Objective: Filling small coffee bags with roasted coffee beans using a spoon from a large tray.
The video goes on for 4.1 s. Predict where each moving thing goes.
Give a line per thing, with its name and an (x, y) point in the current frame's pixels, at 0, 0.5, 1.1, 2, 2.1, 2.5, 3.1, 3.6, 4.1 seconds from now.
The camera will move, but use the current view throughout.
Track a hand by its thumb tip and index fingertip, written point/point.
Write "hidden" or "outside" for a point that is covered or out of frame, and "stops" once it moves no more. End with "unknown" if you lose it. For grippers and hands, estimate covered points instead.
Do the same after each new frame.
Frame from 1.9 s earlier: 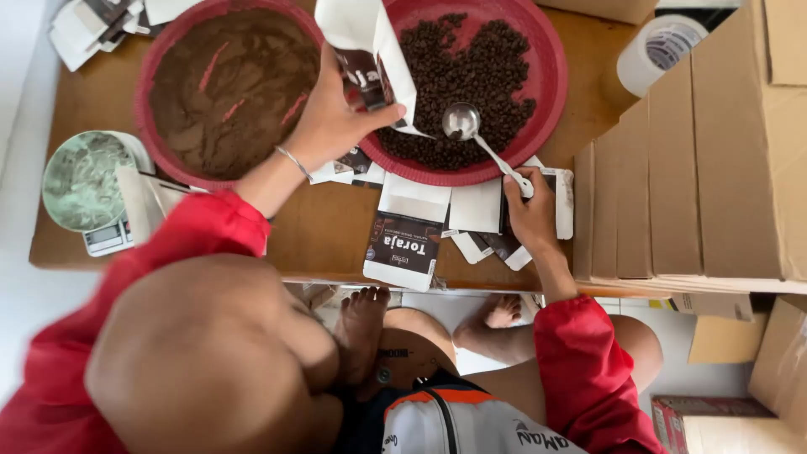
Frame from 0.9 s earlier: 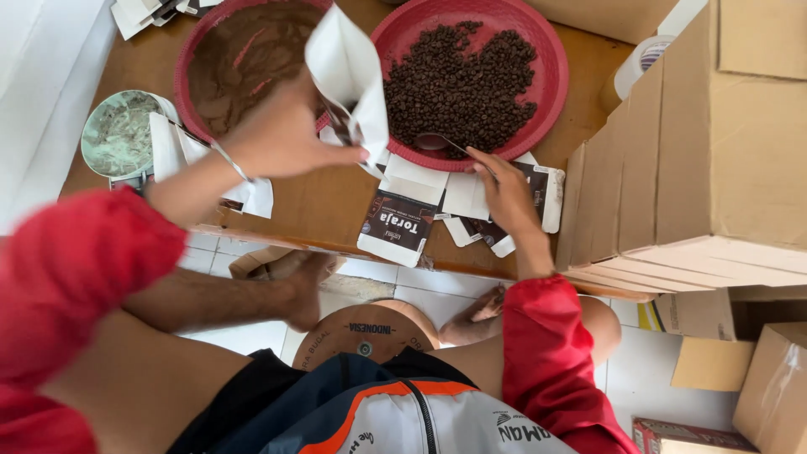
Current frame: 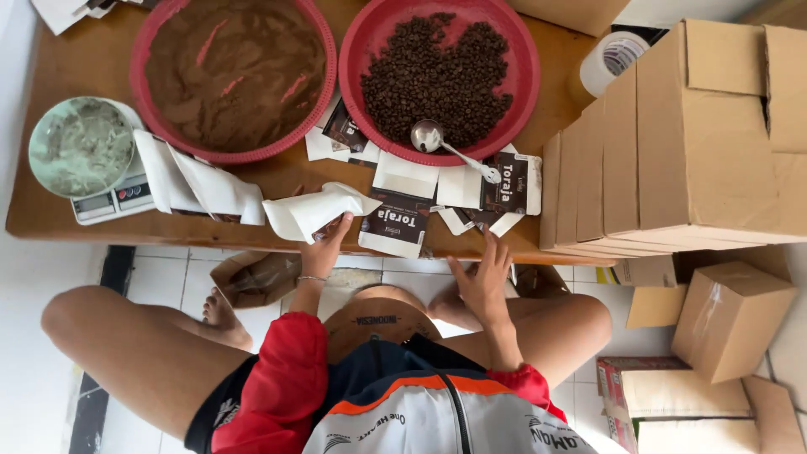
brown and white coffee pouch: (318, 212) (324, 198) (333, 196) (332, 206) (330, 206) (326, 192) (338, 199) (334, 187) (335, 182)
left hand: (355, 202)/(329, 199) (351, 195)/(326, 173) (363, 195)/(341, 171) (363, 217)/(348, 196) (359, 208)/(340, 183) (355, 197)/(336, 168) (357, 191)/(362, 192) (373, 187)/(354, 191) (376, 197)/(356, 194)
right hand: (447, 258)/(486, 226) (484, 201)/(504, 191) (495, 178)/(491, 176) (380, 305)/(383, 292) (352, 318)/(365, 303) (350, 293)/(364, 295) (421, 293)/(434, 280) (477, 191)/(486, 193) (474, 169)/(481, 155)

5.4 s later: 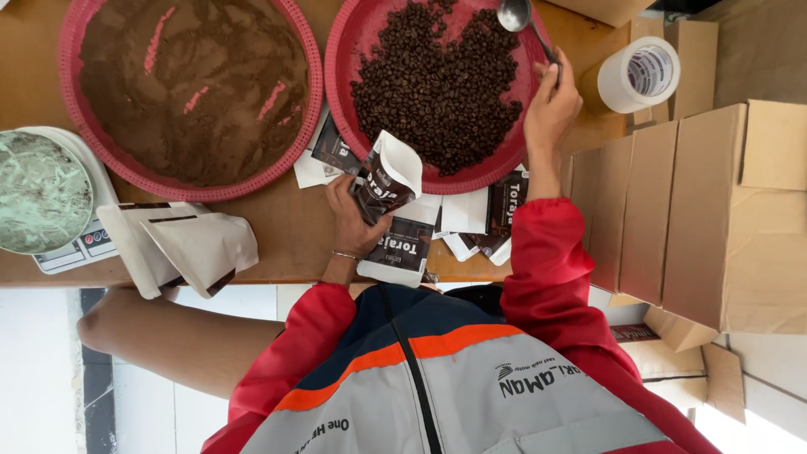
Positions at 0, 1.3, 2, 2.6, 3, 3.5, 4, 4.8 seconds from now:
brown and white coffee pouch: (387, 178) (391, 172) (391, 161) (392, 159) (394, 157) (396, 158) (364, 194) (351, 215)
metal spoon: (537, 37) (494, 98) (496, 129) (493, 130) (486, 139) (455, 157) (498, 158) (406, 139)
left hand: (389, 212)/(356, 176) (394, 206)/(359, 177) (395, 204)/(356, 161) (404, 202)/(362, 151) (403, 202)/(363, 154) (403, 201)/(362, 156) (388, 224)/(343, 181) (382, 228)/(344, 192)
right hand: (556, 67)/(556, 48) (533, 138)/(520, 122) (533, 175)/(522, 156) (527, 181)/(518, 160) (526, 187)/(513, 168) (498, 202)/(486, 181) (538, 195)/(525, 178) (450, 153)/(430, 149)

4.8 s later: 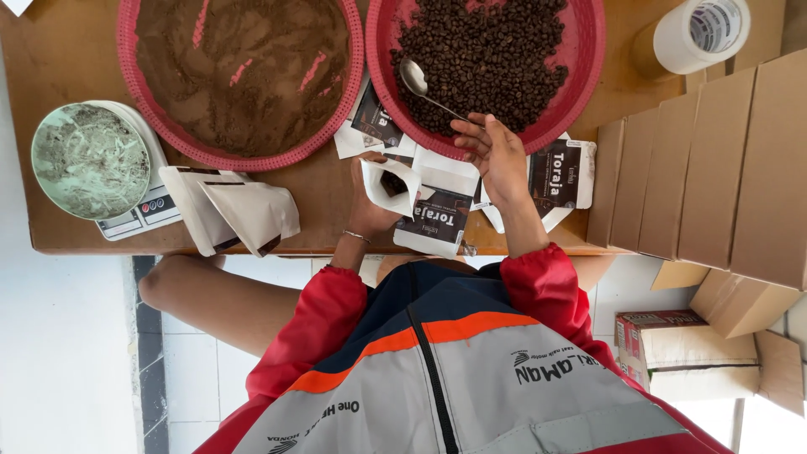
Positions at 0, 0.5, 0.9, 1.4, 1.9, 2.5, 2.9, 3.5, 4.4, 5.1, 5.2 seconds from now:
brown and white coffee pouch: (390, 184) (391, 185) (388, 188) (385, 194) (386, 194) (395, 180) (430, 139) stops
metal spoon: (444, 108) (451, 104) (447, 111) (454, 102) (463, 103) (486, 123) (535, 108) (524, 131) (593, 104) (530, 98) (537, 101)
left hand: (420, 198)/(383, 161) (419, 195)/(383, 162) (415, 196)/(390, 164) (416, 198)/(388, 165) (420, 189)/(386, 161) (423, 192)/(391, 159) (431, 179)/(401, 137) (435, 175)/(403, 137) stops
right hand: (491, 119)/(470, 116) (489, 119)/(471, 114) (484, 130)/(467, 123) (496, 117)/(475, 111) (502, 120)/(484, 116) (513, 152)/(499, 139) (564, 150)/(555, 123) (568, 140)/(554, 139) (627, 136)/(614, 124) (542, 136)/(537, 113) (552, 134)/(547, 111)

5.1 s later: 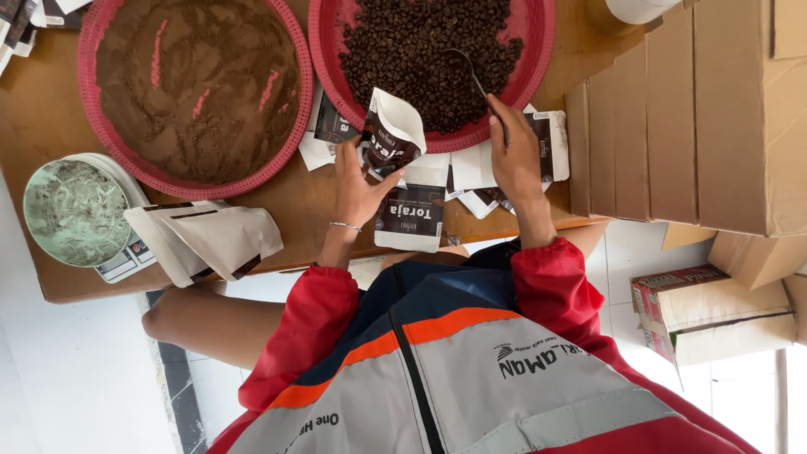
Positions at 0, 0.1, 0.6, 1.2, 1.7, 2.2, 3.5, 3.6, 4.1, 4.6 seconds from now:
metal spoon: (477, 81) (484, 83) (502, 119) (492, 106) (494, 110) (487, 108) (505, 99) (505, 97) (501, 109) (497, 111)
right hand: (496, 117)/(488, 95) (505, 113)/(496, 91) (531, 128)/(514, 121) (520, 111)/(502, 108) (525, 125)/(509, 114) (529, 121)/(508, 111) (527, 120)/(519, 105) (529, 118)/(520, 103) (534, 121)/(519, 113) (523, 112)/(508, 113)

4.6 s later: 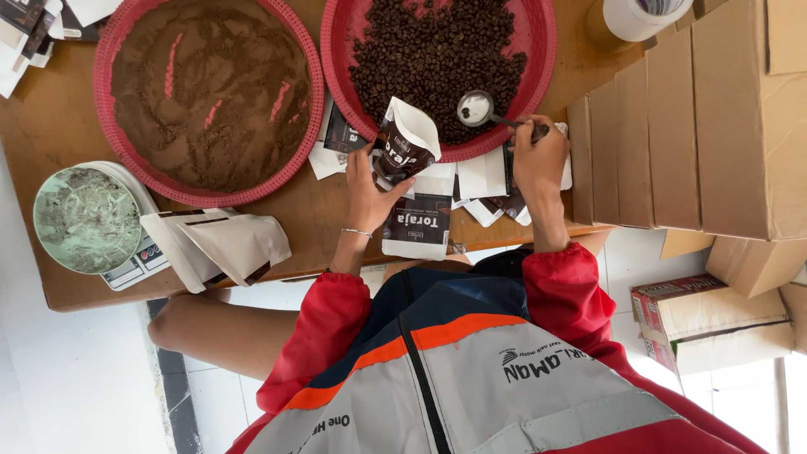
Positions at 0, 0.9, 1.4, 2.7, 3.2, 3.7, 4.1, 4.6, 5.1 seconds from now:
metal spoon: (504, 121) (505, 123) (501, 125) (506, 118) (489, 117) (451, 125) (508, 111) (476, 103) (495, 99)
right hand: (529, 122)/(514, 123) (535, 131)/(518, 126) (538, 133)/(521, 128) (545, 122)/(528, 119) (534, 124)/(515, 120) (488, 155)/(468, 141) (543, 128)/(532, 116) (502, 118)/(492, 107) (513, 121)/(507, 107)

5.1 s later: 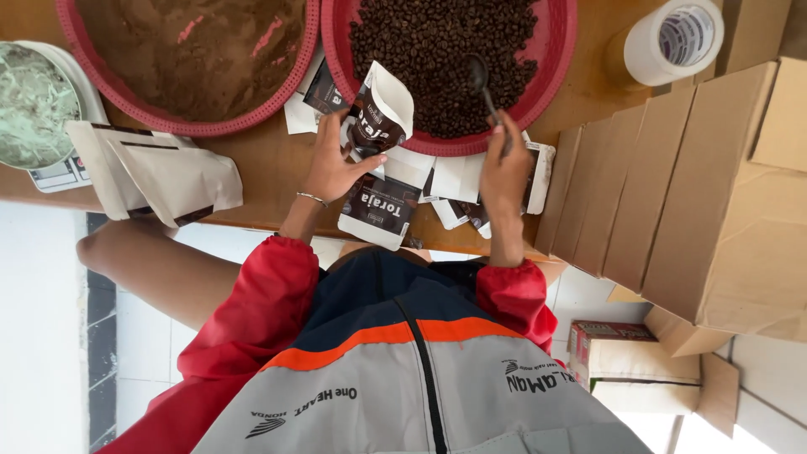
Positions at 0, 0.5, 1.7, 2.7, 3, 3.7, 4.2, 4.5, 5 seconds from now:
metal spoon: (489, 101) (503, 99) (463, 111) (463, 113) (458, 125) (470, 113) (476, 113) (460, 114) (426, 116)
right hand: (500, 129)/(500, 113) (516, 140)/(517, 112) (492, 117)/(479, 110) (493, 120)/(481, 114) (488, 132)/(476, 125) (508, 125)/(491, 118) (518, 128)/(499, 120) (501, 130)/(480, 121) (455, 158)/(440, 130)

